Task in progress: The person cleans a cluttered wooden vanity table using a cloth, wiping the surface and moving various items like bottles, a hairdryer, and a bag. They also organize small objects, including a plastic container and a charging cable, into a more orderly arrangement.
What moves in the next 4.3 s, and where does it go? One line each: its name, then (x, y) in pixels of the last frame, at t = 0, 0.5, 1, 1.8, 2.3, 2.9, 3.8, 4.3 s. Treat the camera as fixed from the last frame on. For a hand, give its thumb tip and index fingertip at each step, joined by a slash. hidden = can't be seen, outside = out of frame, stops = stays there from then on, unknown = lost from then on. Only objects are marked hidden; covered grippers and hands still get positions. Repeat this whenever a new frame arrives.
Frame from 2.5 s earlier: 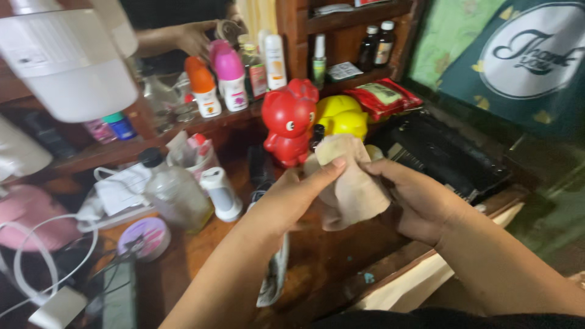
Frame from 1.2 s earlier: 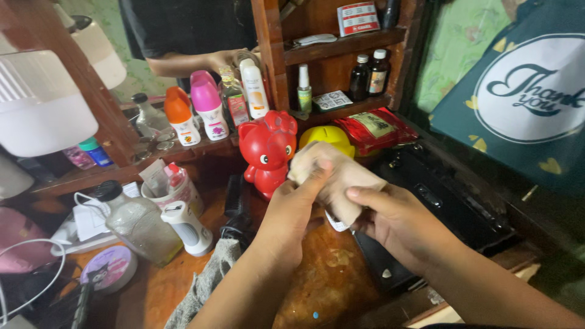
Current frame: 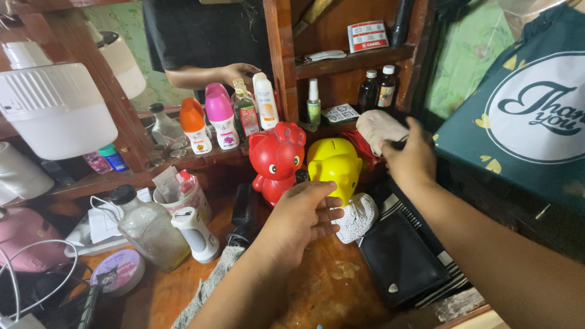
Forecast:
brown bottle with black cap: (303, 176) (303, 176) (303, 176) (275, 199) (225, 192) (130, 214) (136, 203) (154, 128)
left hand: (329, 185)/(331, 187) (318, 196)/(323, 199) (268, 207)/(275, 217) (250, 270)/(224, 243) (192, 234)/(165, 204) (51, 220)/(60, 216) (59, 207)/(71, 199) (103, 143)/(94, 142)
right hand: (384, 145)/(411, 119) (385, 151)/(392, 126) (303, 187)/(305, 164) (265, 185)/(272, 173) (190, 169)/(188, 153) (134, 171)/(137, 161) (116, 135)/(119, 150) (107, 127)/(125, 128)

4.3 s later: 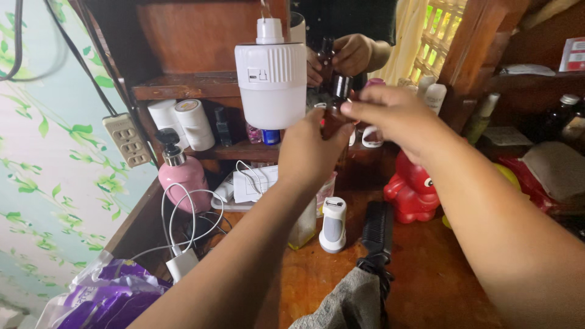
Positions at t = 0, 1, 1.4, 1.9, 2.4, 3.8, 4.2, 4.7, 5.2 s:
brown bottle with black cap: (336, 111) (324, 118) (326, 112) (326, 112) (326, 112) (326, 112) (326, 112) hidden hidden
black hair straightening brush: (376, 247) (376, 247) (376, 247) (376, 247) (376, 247) (509, 292) outside outside outside
grey wiping cloth: (346, 303) (346, 303) (346, 303) (346, 303) (344, 326) (326, 283) (326, 283) hidden hidden
left hand: (353, 125)/(334, 121) (319, 182)/(311, 162) (294, 201)/(287, 181) (243, 265)/(238, 278) outside (565, 300)/(549, 320) outside outside outside
right hand: (345, 109)/(348, 111) (320, 108)/(332, 98) (327, 113)/(335, 91) (317, 230)/(320, 226) outside/(351, 305) outside/(550, 307) outside outside outside

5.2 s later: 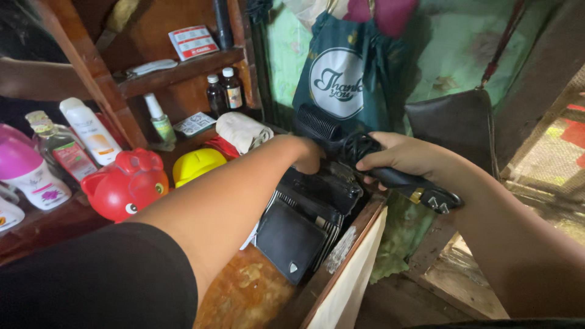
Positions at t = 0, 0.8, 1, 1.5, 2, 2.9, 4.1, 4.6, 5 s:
beige folded cloth: (243, 132) (237, 128) (238, 123) (258, 144) (253, 147) (236, 155) (213, 143) stops
black hair straightening brush: (366, 154) (354, 153) (352, 148) (355, 143) (349, 142) (306, 140) hidden hidden hidden
black handbag: (324, 187) (300, 188) (300, 188) (300, 188) (300, 188) (300, 188) (300, 188) (293, 189) (283, 191)
black wallet with silver emblem: (289, 240) (289, 240) (289, 240) (289, 240) (289, 240) (289, 240) (276, 252) (277, 251) (268, 250)
black striped wallet: (311, 218) (311, 218) (311, 218) (311, 218) (311, 218) (311, 218) (311, 218) (311, 218) (270, 224)
left hand: (307, 166)/(320, 162) (301, 151)/(294, 152) (293, 142)/(286, 132) (284, 130)/(278, 127) (277, 137)/(269, 144) (255, 131)/(246, 131) (264, 222)/(244, 226) (267, 244)/(235, 237) (258, 248)/(231, 242)
right hand: (360, 166)/(356, 156) (351, 170)/(349, 161) (347, 169)/(346, 161) (348, 164)/(349, 157) (344, 164)/(345, 159) (310, 158)/(305, 137) (269, 145)/(266, 138) (254, 147)/(269, 155) (248, 155)/(252, 166)

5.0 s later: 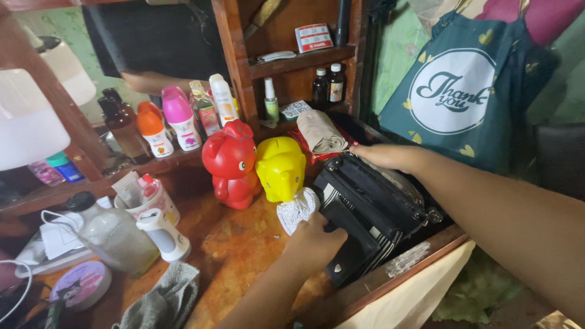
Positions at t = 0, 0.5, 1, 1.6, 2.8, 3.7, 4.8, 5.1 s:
grey wiping cloth: (165, 299) (165, 299) (165, 299) (165, 299) (165, 299) (165, 299) (171, 287) (266, 235)
black handbag: (377, 192) (377, 193) (380, 190) (374, 198) (363, 193) stops
black wallet with silver emblem: (347, 239) (348, 239) (359, 231) (345, 239) stops
black striped wallet: (356, 217) (358, 216) (365, 206) (360, 215) stops
left hand: (341, 232)/(319, 219) (337, 233)/(324, 228) (352, 229)/(335, 240) (304, 217)/(284, 205) (224, 161)/(193, 149) (61, 253)/(55, 248) (3, 250)/(4, 241) (29, 259)/(33, 249)
right hand: (353, 149)/(354, 160) (349, 154)/(349, 171) (353, 169)/(359, 167) (339, 163)/(342, 150) (280, 190)/(264, 170) (130, 242)/(118, 219) (140, 294)/(134, 285) (240, 231)/(229, 231)

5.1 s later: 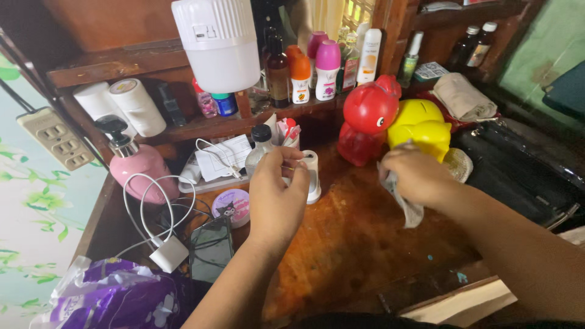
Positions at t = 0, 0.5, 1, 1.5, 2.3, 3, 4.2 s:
grey wiping cloth: (404, 190) (359, 229) (389, 245) (387, 188) (331, 158) (318, 246) (296, 282)
white flashlight: (311, 176) (311, 176) (311, 176) (314, 170) (308, 190) (282, 204) (281, 203)
left hand: (303, 166)/(301, 158) (316, 177)/(318, 172) (330, 188)/(336, 186) (325, 166)/(307, 148) (330, 190)/(305, 173) (300, 202)/(276, 187) (287, 207)/(271, 185)
right hand: (405, 181)/(390, 179) (375, 220)/(358, 193) (411, 267)/(390, 247) (399, 188)/(385, 168) (330, 148)/(326, 140) (310, 227)/(292, 220) (308, 150)/(301, 145)

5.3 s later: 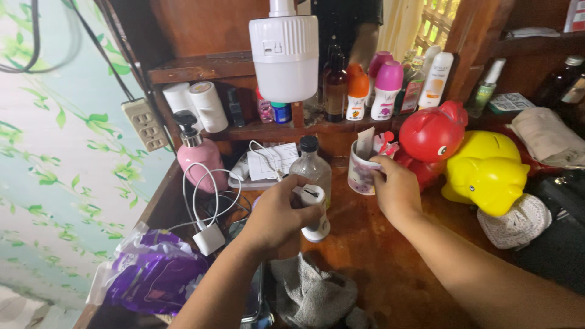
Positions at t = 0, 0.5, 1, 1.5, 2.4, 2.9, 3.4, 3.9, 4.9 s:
grey wiping cloth: (315, 294) (315, 294) (315, 294) (315, 294) (315, 294) (315, 294) (315, 294) (302, 290) (287, 247)
white flashlight: (313, 212) (298, 216) (294, 209) (287, 201) (303, 206) (383, 223) (450, 192) (439, 190) (439, 190)
clear glass bottle with black cap: (311, 171) (311, 171) (309, 179) (325, 155) (328, 150) stops
left hand: (319, 212)/(311, 189) (304, 213)/(293, 191) (299, 209)/(291, 186) (291, 197)/(285, 177) (304, 205)/(303, 183) (375, 203)/(383, 188) (380, 211)/(386, 211) (285, 208)/(293, 205) (225, 235)/(237, 234)
right hand: (372, 171)/(373, 158) (310, 157)/(326, 130) (298, 156)/(309, 134) (329, 132)/(312, 118) (338, 152)/(332, 130) (381, 237)/(378, 223) (437, 198)/(457, 189) (327, 317)/(302, 274) (303, 263)/(290, 249)

